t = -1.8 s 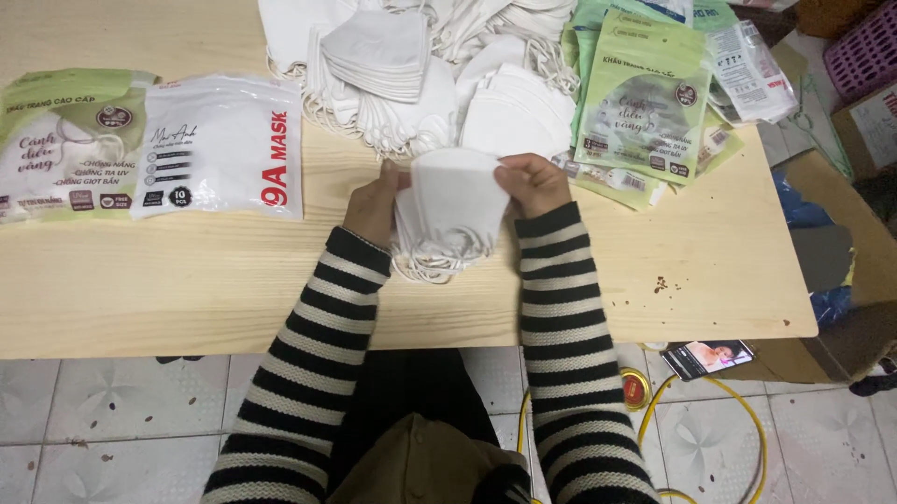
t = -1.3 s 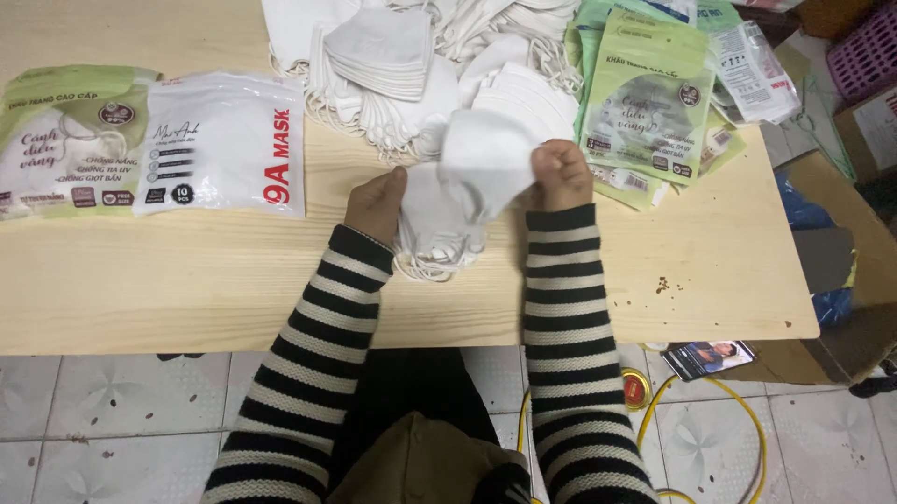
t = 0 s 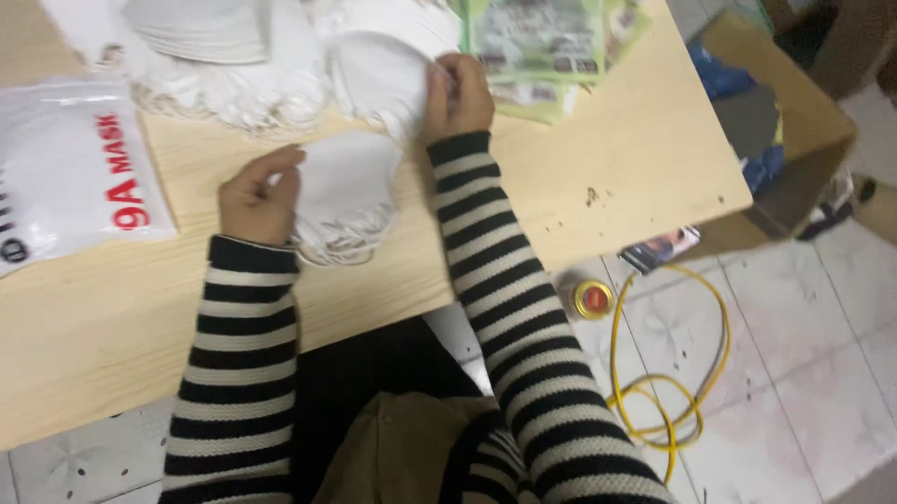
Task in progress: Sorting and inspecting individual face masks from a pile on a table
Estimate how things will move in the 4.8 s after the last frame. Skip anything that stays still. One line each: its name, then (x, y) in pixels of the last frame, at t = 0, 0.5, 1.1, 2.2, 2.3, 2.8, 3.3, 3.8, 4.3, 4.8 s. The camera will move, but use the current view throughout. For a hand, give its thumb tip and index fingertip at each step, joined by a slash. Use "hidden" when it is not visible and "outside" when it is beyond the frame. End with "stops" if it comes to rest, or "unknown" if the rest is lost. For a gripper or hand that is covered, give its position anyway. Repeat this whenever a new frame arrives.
stack of white face masks: (343, 193) (330, 197) (325, 185) (320, 188) (321, 186) (326, 188) (330, 186) (341, 207) (337, 218) (326, 205)
white face mask: (381, 81) (319, 167) (317, 169) hidden hidden hidden hidden hidden hidden hidden
white face mask: hidden hidden (372, 76) (311, 163) (313, 164) (323, 167) (329, 166) hidden hidden hidden
white face mask: hidden hidden hidden hidden hidden (402, 50) (396, 64) (331, 142) (322, 167) (248, 136)
left hand: (292, 170)/(300, 155) (278, 151)/(281, 191) (253, 150)/(260, 194) (261, 152)/(277, 180) (259, 150)/(273, 186) (259, 151)/(272, 186) (260, 152)/(283, 171) (258, 161)/(283, 166) (268, 153)/(270, 135) (180, 145)/(205, 111)
right hand: (439, 71)/(439, 70) (352, 131)/(355, 129) (395, 106)/(424, 49) (351, 126)/(354, 126) (355, 114)/(358, 112) (395, 104)/(423, 64) (439, 69)/(442, 61) (372, 121)/(377, 108) (399, 80)/(399, 88) (330, 201)/(338, 135)

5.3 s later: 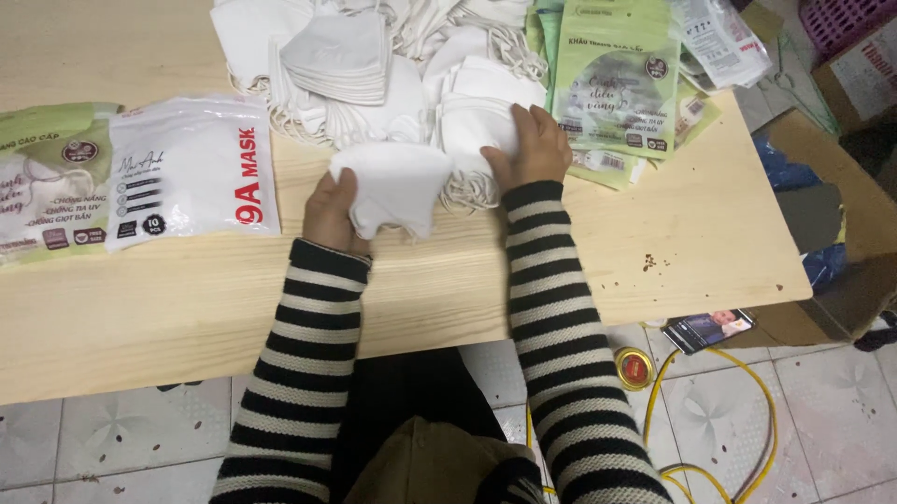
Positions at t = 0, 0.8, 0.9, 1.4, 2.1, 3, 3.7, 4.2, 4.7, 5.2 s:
stack of white face masks: hidden (415, 196) (410, 196) (411, 197) (401, 195) (405, 202) (406, 202) (400, 201) (410, 209) (405, 211)
white face mask: hidden hidden hidden (484, 131) (474, 147) (406, 197) (408, 196) hidden hidden hidden
white face mask: hidden hidden hidden hidden hidden (487, 128) (480, 144) (473, 155) (417, 208) (411, 213)
left hand: (349, 167)/(357, 154) (361, 169)/(375, 158) (365, 170)/(380, 160) (368, 174)/(376, 160) (361, 173)/(364, 162) (378, 178)/(380, 165) (373, 175)/(373, 165) (370, 177)/(371, 167) (367, 174)/(379, 174) (371, 174)/(385, 177)
right hand: (485, 151)/(516, 107) (447, 158)/(447, 152) (440, 162)/(439, 156) (489, 155)/(525, 109) (512, 127)/(518, 125) (450, 152)/(452, 156) (508, 141)/(516, 133) (518, 130)/(524, 128) (435, 175)/(440, 159) (415, 206)/(427, 174)

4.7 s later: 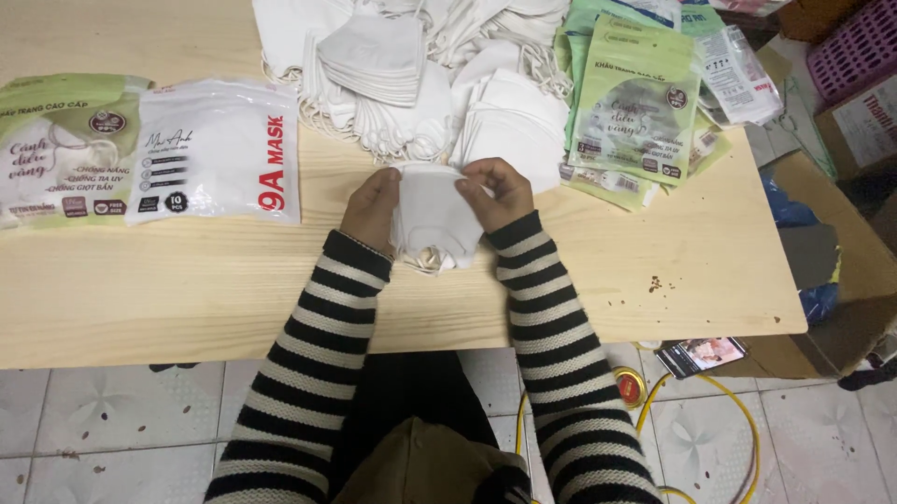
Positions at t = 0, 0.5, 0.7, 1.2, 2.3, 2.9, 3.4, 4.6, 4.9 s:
white face mask: hidden hidden hidden (512, 143) (504, 149) (435, 211) (433, 201) hidden hidden
white face mask: hidden hidden hidden hidden hidden (502, 147) (511, 160) (438, 201) (439, 200)
white face mask: hidden hidden hidden hidden hidden hidden hidden (504, 144) (530, 135)
left hand: (392, 174)/(403, 176) (395, 175)/(409, 179) (392, 171)/(402, 174) (405, 173)/(407, 169) (409, 195)/(419, 179) (415, 185)/(415, 183) (393, 176)/(400, 165) stops
right hand: (458, 182)/(465, 167) (435, 211)/(449, 180) (457, 185)/(471, 174) (446, 193)/(457, 187) (540, 148)/(545, 147) (518, 159)/(539, 145) (557, 146)/(559, 153) (507, 182)/(540, 149) (574, 145)/(580, 148)

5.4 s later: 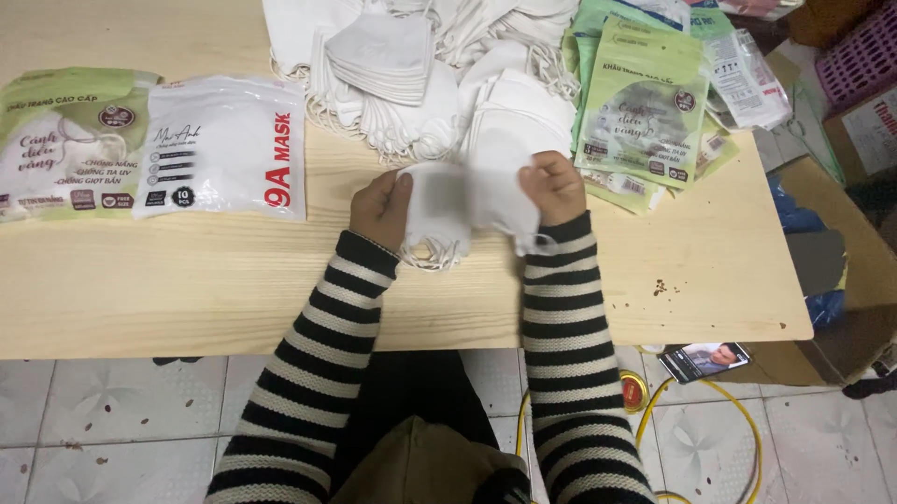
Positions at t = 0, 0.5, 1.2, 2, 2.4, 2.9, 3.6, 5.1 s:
white face mask: (503, 189) (447, 212) (448, 206) hidden hidden hidden hidden hidden
white face mask: hidden (518, 140) (511, 149) (446, 206) (448, 208) (448, 207) hidden hidden
white face mask: hidden hidden hidden hidden (516, 146) (528, 150) (451, 197) (450, 203)
left hand: (405, 179)/(414, 175) (425, 182)/(430, 176) (417, 183)/(423, 174) (407, 175)/(421, 180) (416, 184)/(422, 180) (417, 184)/(423, 179) (404, 172)/(415, 189) (416, 184)/(417, 175)
right hand: (525, 166)/(533, 160) (468, 187)/(475, 176) (546, 157)/(559, 150) (486, 188)/(489, 183) (530, 165)/(572, 132) (577, 148)/(580, 150) (498, 166)/(507, 161) (529, 161)/(563, 130)

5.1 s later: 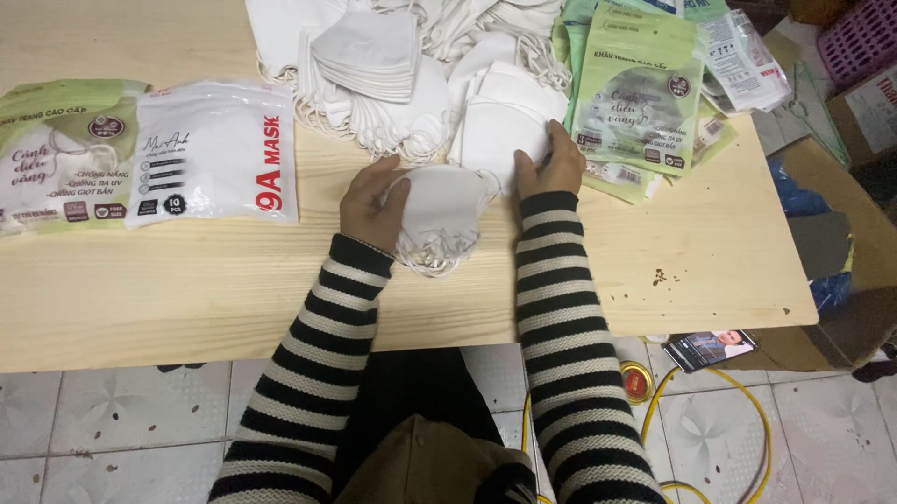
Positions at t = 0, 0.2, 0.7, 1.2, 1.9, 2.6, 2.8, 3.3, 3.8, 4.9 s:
white face mask: (502, 137) (499, 142) (522, 163) (434, 198) (438, 196) hidden hidden hidden hidden hidden
white face mask: hidden hidden hidden (514, 144) (515, 153) (487, 167) (485, 167) (518, 157) (492, 191) (439, 203)
left hand: (405, 182)/(406, 173) (398, 178)/(403, 169) (393, 180)/(399, 175) (377, 174)/(397, 192) (399, 182)/(403, 176) stops
right hand: (520, 154)/(553, 122) (537, 142)/(543, 140) (550, 141)/(548, 137) (467, 179)/(472, 173) (540, 151)/(569, 129) (478, 172)/(488, 141) (451, 193)/(482, 154) (547, 155)/(547, 142) (515, 170)/(514, 155) (507, 153)/(520, 141)

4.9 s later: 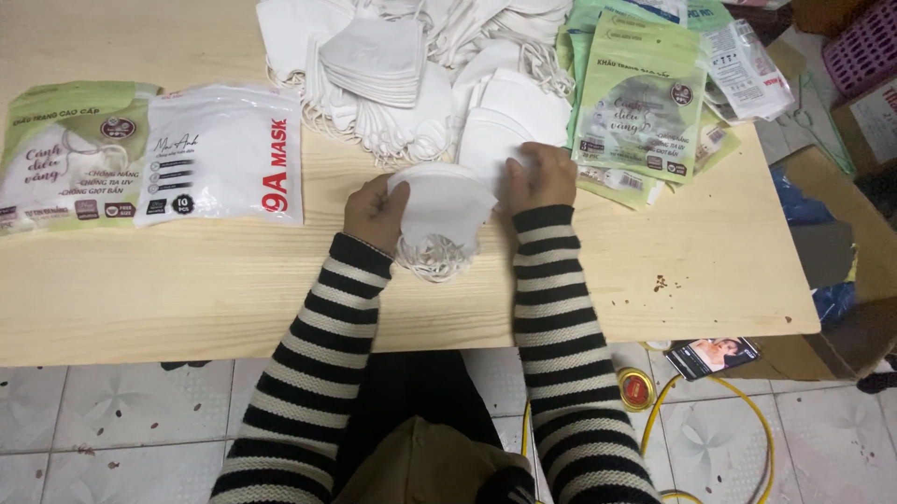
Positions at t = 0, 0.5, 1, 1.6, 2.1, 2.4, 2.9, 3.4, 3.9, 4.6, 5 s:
stack of white face masks: (440, 217) (437, 215) (439, 223) (444, 210) (450, 201) (444, 212) (445, 215) (448, 222) (430, 225) (511, 147) (506, 146)
white face mask: (495, 140) (502, 142) (446, 178) (438, 191) (436, 182) hidden hidden hidden hidden hidden hidden
white face mask: hidden hidden hidden (500, 145) (527, 132) (473, 168) (444, 188) (394, 148) (336, 149) (433, 198) (441, 207)
left hand: (406, 187)/(408, 181) (403, 183)/(406, 174) (397, 185)/(403, 174) (400, 176)/(405, 176) (397, 169)/(402, 164) (396, 169)/(392, 201) (392, 178)/(409, 179) (351, 148)/(360, 149) (332, 159)/(345, 147) (395, 178)/(403, 168) (404, 183)/(411, 173)
right hand: (511, 157)/(524, 145) (522, 159)/(534, 156) (476, 176)/(487, 140) (513, 169)/(552, 135) (565, 142)/(570, 138) (511, 156)/(513, 153) (479, 164)/(485, 154) (522, 147)/(521, 144) (433, 227)/(454, 189) (517, 159)/(556, 115) (521, 162)/(545, 134)

